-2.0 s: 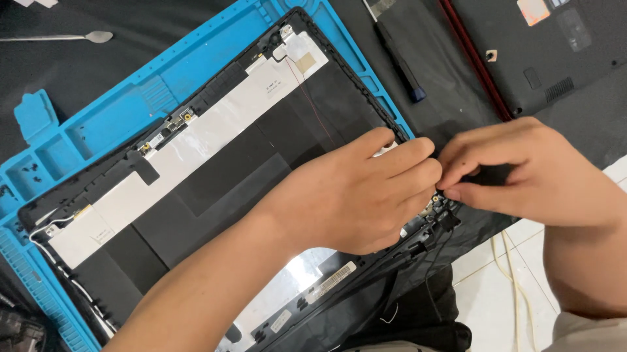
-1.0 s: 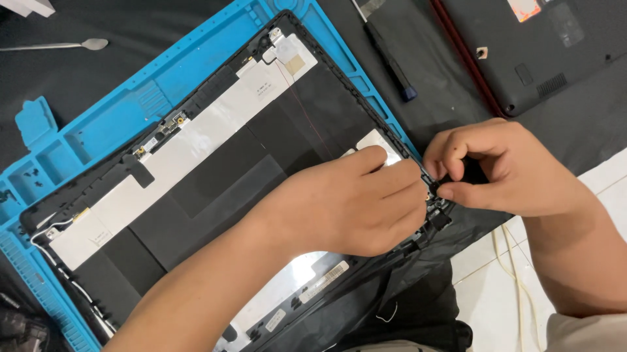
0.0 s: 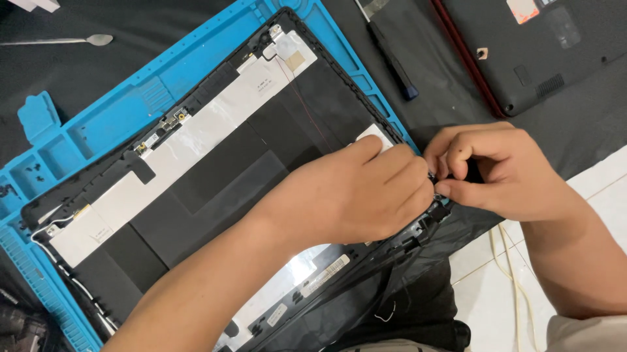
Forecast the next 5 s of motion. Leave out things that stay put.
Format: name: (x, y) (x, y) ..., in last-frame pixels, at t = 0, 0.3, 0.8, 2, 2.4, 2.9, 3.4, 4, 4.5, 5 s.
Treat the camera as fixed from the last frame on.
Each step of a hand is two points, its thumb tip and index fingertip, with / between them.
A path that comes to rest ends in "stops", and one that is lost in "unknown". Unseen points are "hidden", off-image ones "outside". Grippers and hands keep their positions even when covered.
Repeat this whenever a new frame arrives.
black laptop lid with silver foil lining: (238, 183) (239, 181) (240, 182) (232, 188) (237, 187) (247, 200) (251, 204) (253, 205) (255, 206) (254, 195)
left hand: (405, 185)/(392, 185) (401, 182)/(395, 177) (401, 191)/(411, 179) (401, 216)/(402, 215) (399, 217)/(401, 215) (427, 248)/(416, 200) (422, 227)/(423, 205) (406, 233)/(414, 214) (418, 226)/(419, 212) (416, 219)/(415, 207)
right hand: (440, 190)/(468, 182) (439, 186)/(467, 180) (438, 187)/(466, 181) (433, 190)/(448, 178) (435, 193)/(453, 168) (430, 192)/(450, 169) (434, 195)/(450, 173) (431, 203)/(440, 183) (440, 204)/(444, 181) (442, 207)/(440, 182)

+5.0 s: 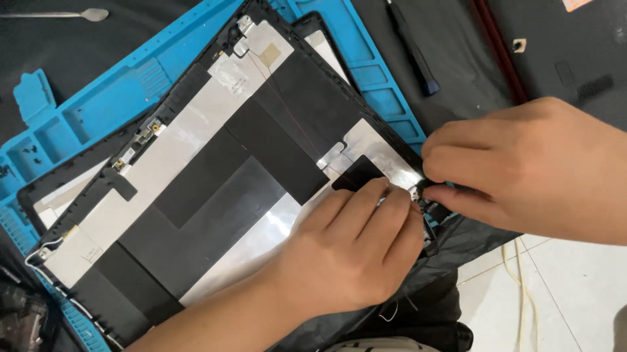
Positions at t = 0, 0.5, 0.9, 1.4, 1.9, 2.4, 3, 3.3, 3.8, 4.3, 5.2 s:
left hand: (406, 220)/(406, 207) (420, 226)/(420, 220) (412, 238)/(412, 228) (405, 235)/(407, 223) (398, 243)/(399, 239) (413, 239)/(408, 231) (395, 252)/(380, 262) (405, 237)/(402, 231) (407, 232)/(398, 234) (405, 228)/(398, 234) (396, 247)/(407, 234)
right hand: (441, 199)/(442, 172) (451, 197)/(426, 176) (439, 197)/(416, 162) (452, 196)/(434, 176) (449, 207)/(461, 197) (454, 202)/(421, 184) (444, 209)/(458, 213) (447, 193)/(431, 179) (428, 192)/(422, 149) (436, 194)/(403, 157) (427, 198)/(398, 156)

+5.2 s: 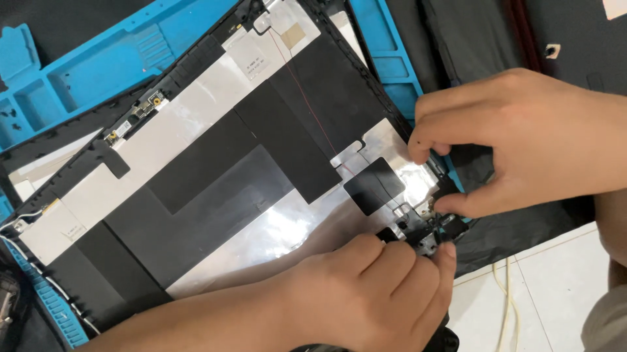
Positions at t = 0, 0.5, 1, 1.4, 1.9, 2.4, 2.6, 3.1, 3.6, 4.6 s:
black laptop lid with silver foil lining: (236, 180) (236, 180) (235, 178) (235, 178) (234, 180) (235, 181) (235, 180) (233, 179) (230, 181) (227, 201)
left hand: (420, 260)/(433, 247) (442, 278)/(449, 264) (442, 283)/(448, 260) (434, 281)/(440, 258) (437, 293)/(439, 262) (430, 311)/(437, 264) (433, 330)/(427, 294) (442, 301)/(443, 269) (436, 298)/(434, 272) (396, 262)/(419, 233)
right hand: (446, 203)/(419, 157) (451, 204)/(414, 154) (452, 197)/(422, 159) (453, 206)/(413, 160) (447, 205)/(419, 154) (450, 204)/(419, 153) (453, 211)/(416, 154) (460, 215)/(415, 155) (491, 231)/(488, 206) (513, 199)/(517, 150)

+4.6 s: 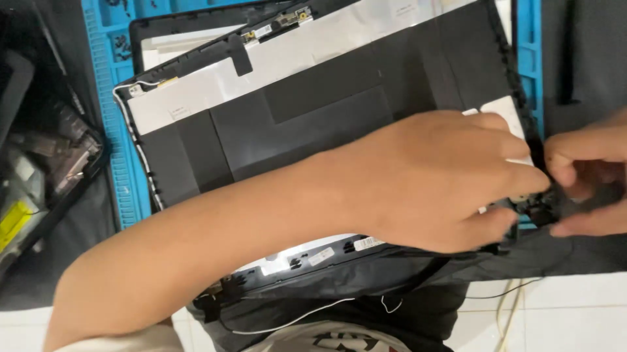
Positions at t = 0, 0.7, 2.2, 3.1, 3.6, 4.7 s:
black laptop lid with silver foil lining: (333, 137) (301, 144) (305, 150) (291, 142) (300, 141) (313, 136)
left hand: (502, 222)/(529, 202) (455, 236)/(519, 196) (255, 330)/(241, 302) (211, 283)/(200, 264) (217, 280)/(203, 262) (205, 271)/(197, 251)
right hand: (556, 228)/(574, 183) (488, 243)/(502, 241) (482, 256)/(535, 223) (436, 288)/(498, 230) (491, 241)/(537, 215) (519, 199)/(540, 173)

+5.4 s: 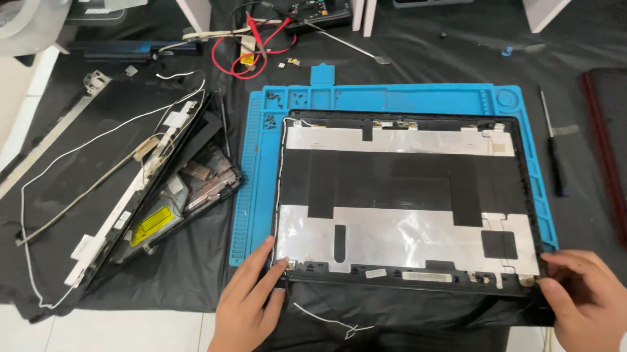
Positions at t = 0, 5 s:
black laptop lid with silver foil lining: (407, 200) (385, 174)
left hand: (278, 287)/(281, 261) (247, 158)/(249, 144)

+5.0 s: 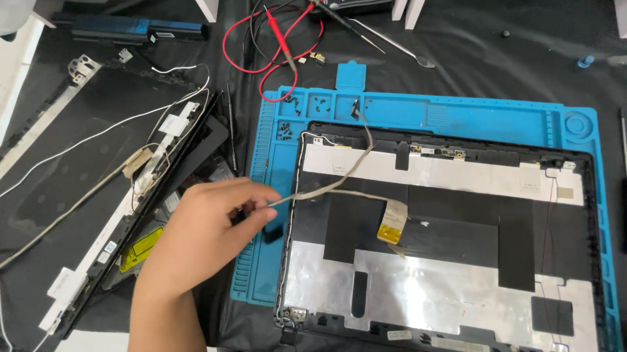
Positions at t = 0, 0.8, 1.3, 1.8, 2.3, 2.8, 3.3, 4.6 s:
grey display cable with yellow connector: (333, 189) (381, 225) (383, 222) (428, 251) (422, 259) (440, 272) (409, 262) (386, 264)
left hand: (270, 219)/(273, 200) (322, 238)/(337, 215) (306, 242)/(320, 226) (355, 288)/(377, 279) (361, 306)/(377, 285) (369, 315)/(383, 307) (343, 285)/(362, 273) outside/(491, 331)

